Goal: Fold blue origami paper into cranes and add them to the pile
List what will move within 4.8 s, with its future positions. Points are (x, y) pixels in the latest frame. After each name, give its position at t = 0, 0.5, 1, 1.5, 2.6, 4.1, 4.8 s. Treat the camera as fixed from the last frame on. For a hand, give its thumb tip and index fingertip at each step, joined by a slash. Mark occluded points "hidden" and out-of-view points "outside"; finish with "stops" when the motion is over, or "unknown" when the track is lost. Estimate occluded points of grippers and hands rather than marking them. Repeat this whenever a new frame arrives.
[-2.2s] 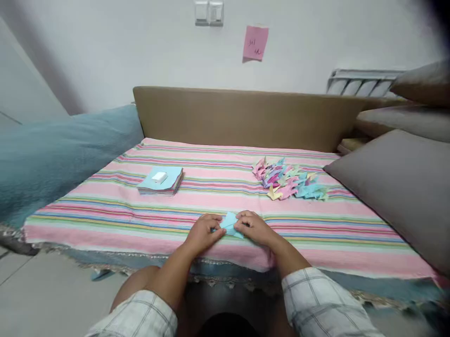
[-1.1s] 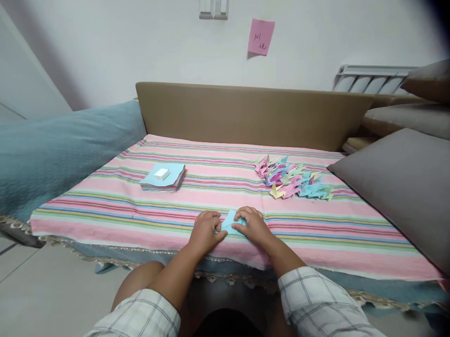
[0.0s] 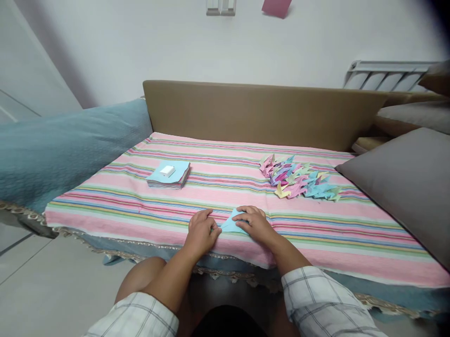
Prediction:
light blue folded origami paper: (232, 223) (232, 223) (239, 220) (241, 220) (241, 220) (237, 219) (234, 222)
left hand: (219, 229)/(216, 232) (210, 228)/(215, 223) (234, 247)/(243, 231) (234, 247)/(242, 230) (236, 246)/(243, 228) (235, 249)/(242, 229) (217, 241)/(222, 229)

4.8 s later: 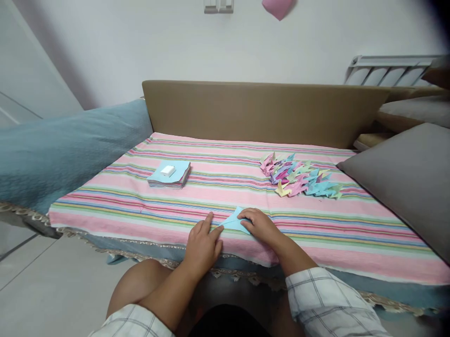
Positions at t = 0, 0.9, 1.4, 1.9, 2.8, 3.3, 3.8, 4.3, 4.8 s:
left hand: (218, 239)/(223, 227) (237, 243)/(239, 225) (242, 242)/(238, 221) (231, 234)/(241, 228) (228, 226)/(232, 222) (221, 214)/(224, 210) (234, 228)/(239, 225) (211, 219)/(219, 217) (215, 221)/(222, 214)
right hand: (242, 222)/(236, 219) (250, 218)/(246, 213) (251, 220)/(248, 216) (248, 217)/(243, 212) (251, 226)/(239, 218) (245, 216)/(242, 213) (244, 218)/(241, 215) (242, 221)/(237, 219) (242, 222)/(238, 219)

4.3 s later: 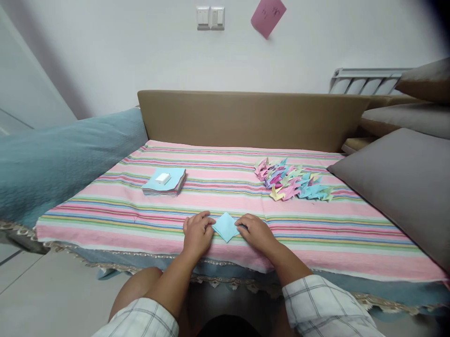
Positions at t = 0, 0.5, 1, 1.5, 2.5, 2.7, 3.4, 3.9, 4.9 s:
light blue folded origami paper: (226, 227) (226, 227) (227, 226) (228, 226) (229, 225) (231, 223) (238, 223) (238, 226) (235, 225)
left hand: (208, 227)/(215, 224) (211, 229)/(218, 221) (217, 224)/(218, 217) (224, 230)/(227, 225) (231, 245)/(232, 222) (231, 238)/(231, 221) (235, 233)/(235, 227) (233, 228)/(236, 227) (232, 232)/(230, 229)
right hand: (239, 228)/(234, 226) (239, 228)/(234, 226) (239, 228)/(233, 222) (236, 229)/(232, 221) (236, 233)/(232, 221) (236, 231)/(234, 224) (242, 215)/(240, 215) (243, 221)/(240, 217) (241, 231)/(238, 232)

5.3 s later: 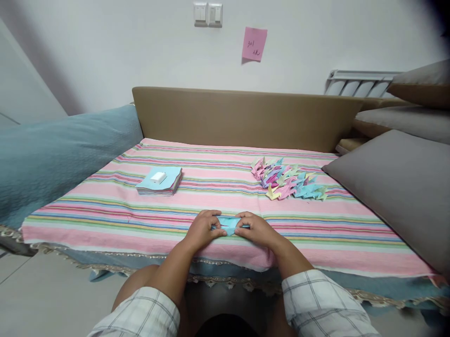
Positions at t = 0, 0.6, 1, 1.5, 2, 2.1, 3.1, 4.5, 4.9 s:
left hand: (225, 234)/(221, 231) (224, 228)/(219, 230) (222, 228)/(220, 228) (218, 227)/(213, 228) (215, 227)/(210, 226) (214, 227)/(210, 226) (211, 226)/(208, 229) (224, 250)/(235, 234) (224, 251)/(236, 234)
right hand: (236, 232)/(236, 232) (236, 229)/(239, 231) (234, 230)/(237, 232) (230, 229)/(237, 232) (230, 229)/(238, 233) (231, 229)/(237, 233) (231, 230)/(237, 234) (239, 226)/(242, 231) (246, 227)/(246, 230)

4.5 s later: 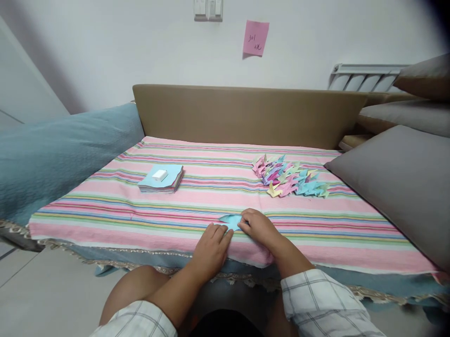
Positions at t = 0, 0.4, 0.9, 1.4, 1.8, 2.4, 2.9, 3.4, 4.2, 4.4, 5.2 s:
left hand: (225, 246)/(236, 231) (225, 247)/(236, 230) (227, 245)/(237, 228) (227, 245)/(237, 228) (226, 245)/(237, 229) (227, 246)/(237, 229) (228, 244)/(237, 230) (230, 244)/(239, 229) (230, 243)/(238, 230) (231, 244)/(239, 230) (219, 243)/(225, 229)
right hand: (240, 223)/(243, 227) (247, 224)/(247, 227) (247, 222)/(249, 226) (245, 217)/(253, 227) (242, 222)/(252, 230) (242, 224)/(255, 229) (242, 224)/(256, 228) (242, 224)/(251, 229) (248, 217)/(249, 215) (243, 224)/(245, 218) (246, 225)/(245, 220)

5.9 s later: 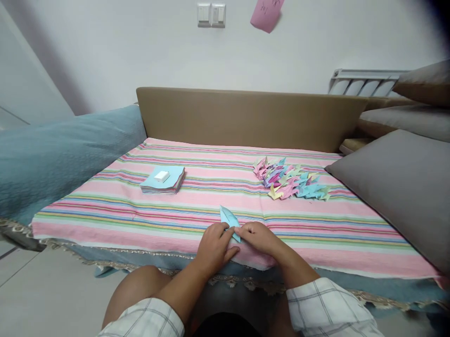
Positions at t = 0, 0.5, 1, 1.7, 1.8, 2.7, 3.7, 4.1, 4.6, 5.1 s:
left hand: (237, 248)/(236, 229) (230, 238)/(239, 233) (225, 227)/(233, 227) (234, 231)/(234, 228) (235, 232)/(234, 229) (233, 229)/(228, 230) (227, 228)/(223, 230) (219, 231)/(225, 226) (232, 243)/(240, 231) (235, 247)/(244, 229)
right hand: (235, 227)/(246, 242) (251, 224)/(236, 214) (242, 231)/(242, 232) (241, 223)/(241, 224) (241, 222)/(241, 223) (239, 224)/(240, 223) (240, 224)/(241, 224) (240, 224)/(241, 224) (240, 223)/(241, 222) (247, 217)/(248, 219)

